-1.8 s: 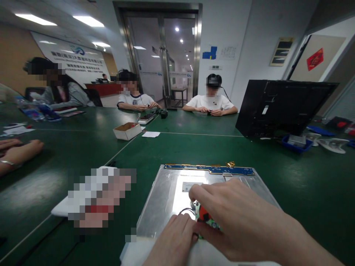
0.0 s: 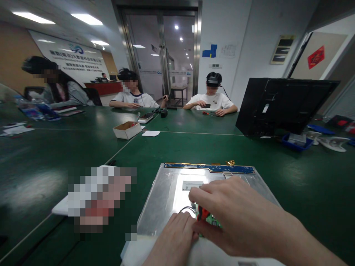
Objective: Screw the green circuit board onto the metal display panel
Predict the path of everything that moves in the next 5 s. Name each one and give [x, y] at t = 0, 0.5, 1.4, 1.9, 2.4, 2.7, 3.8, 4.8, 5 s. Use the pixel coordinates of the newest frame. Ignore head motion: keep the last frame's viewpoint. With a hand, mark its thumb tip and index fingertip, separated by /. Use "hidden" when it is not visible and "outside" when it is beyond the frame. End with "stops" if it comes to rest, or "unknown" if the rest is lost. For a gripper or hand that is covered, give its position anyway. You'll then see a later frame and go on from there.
red and black screwdriver: [203, 214] [203, 213] [203, 214] [204, 215] [203, 215] [203, 216] [201, 214] [216, 199] [222, 187]
right hand: [201, 222]/[201, 216] [202, 219]/[202, 215] [200, 218]/[203, 217] [201, 220]/[203, 218] [199, 224]/[203, 218] [204, 223]/[201, 220] [202, 220]/[202, 217] [214, 204]/[217, 203] [224, 191]/[227, 186]

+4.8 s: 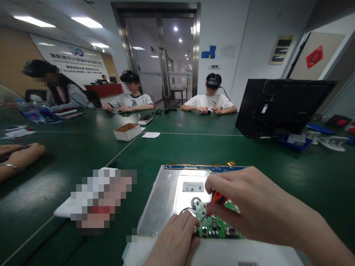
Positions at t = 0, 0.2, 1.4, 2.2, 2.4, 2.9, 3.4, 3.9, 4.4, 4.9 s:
red and black screwdriver: [215, 200] [221, 188] [244, 197] [226, 191] [223, 187] [215, 167] [216, 169] stops
metal display panel with green circuit board: [209, 216] [209, 216] [206, 211] [194, 205] stops
left hand: [189, 241]/[199, 233] [189, 247]/[198, 222] [172, 260]/[169, 204] [158, 217]/[160, 199] [164, 194]/[168, 194] [171, 184]/[177, 188] [202, 189]/[205, 191] [209, 194]/[211, 198] stops
right hand: [213, 204]/[216, 204] [224, 192]/[226, 187] [250, 206]/[240, 200] [230, 199]/[223, 197] [227, 191]/[220, 193] [217, 170]/[213, 175] [219, 172]/[214, 176] [217, 175]/[212, 175] stops

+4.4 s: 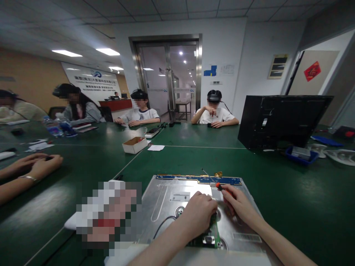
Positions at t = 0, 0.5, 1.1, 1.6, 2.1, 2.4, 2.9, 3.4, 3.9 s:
red and black screwdriver: [218, 185] [218, 185] [218, 186] [224, 181] [224, 179] [223, 187] [217, 191] [216, 192] [216, 195]
right hand: [220, 190]/[216, 190] [220, 190]/[216, 190] [220, 191]/[216, 190] [225, 178]/[226, 171] [220, 171]/[223, 168] [223, 183]/[221, 182] [217, 186]/[211, 186] [216, 188]/[211, 188] [215, 192]/[212, 188]

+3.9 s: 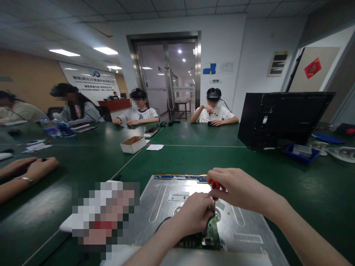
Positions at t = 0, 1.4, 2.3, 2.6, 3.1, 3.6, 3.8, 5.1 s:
right hand: [214, 192]/[211, 188] [219, 193]/[217, 189] [217, 190]/[217, 188] [223, 191]/[218, 187] [222, 190]/[217, 187] [223, 192]/[217, 189] [220, 189]/[217, 187] [218, 188]/[218, 184]

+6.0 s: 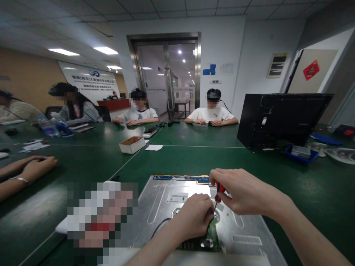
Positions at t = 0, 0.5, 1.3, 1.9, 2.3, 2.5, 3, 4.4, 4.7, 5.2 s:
right hand: [222, 194]/[216, 190] [221, 194]/[216, 190] [219, 190]/[215, 187] [218, 191]/[217, 188] [218, 191]/[216, 187] [219, 193]/[217, 189] [219, 192]/[217, 188] [216, 190]/[218, 187] [223, 193]/[219, 191] [222, 193]/[216, 190]

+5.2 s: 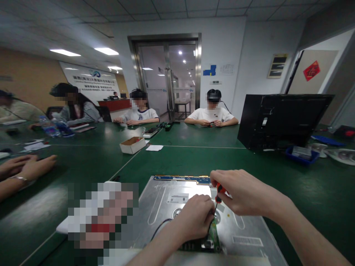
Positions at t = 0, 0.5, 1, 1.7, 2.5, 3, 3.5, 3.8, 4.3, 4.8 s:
right hand: [223, 194]/[217, 191] [222, 194]/[216, 191] [221, 194]/[214, 190] [214, 189]/[219, 186] [223, 194]/[217, 191] [208, 185]/[217, 186] [219, 194]/[213, 190] [209, 191]/[214, 188] [221, 198]/[213, 191] [215, 186]/[219, 188]

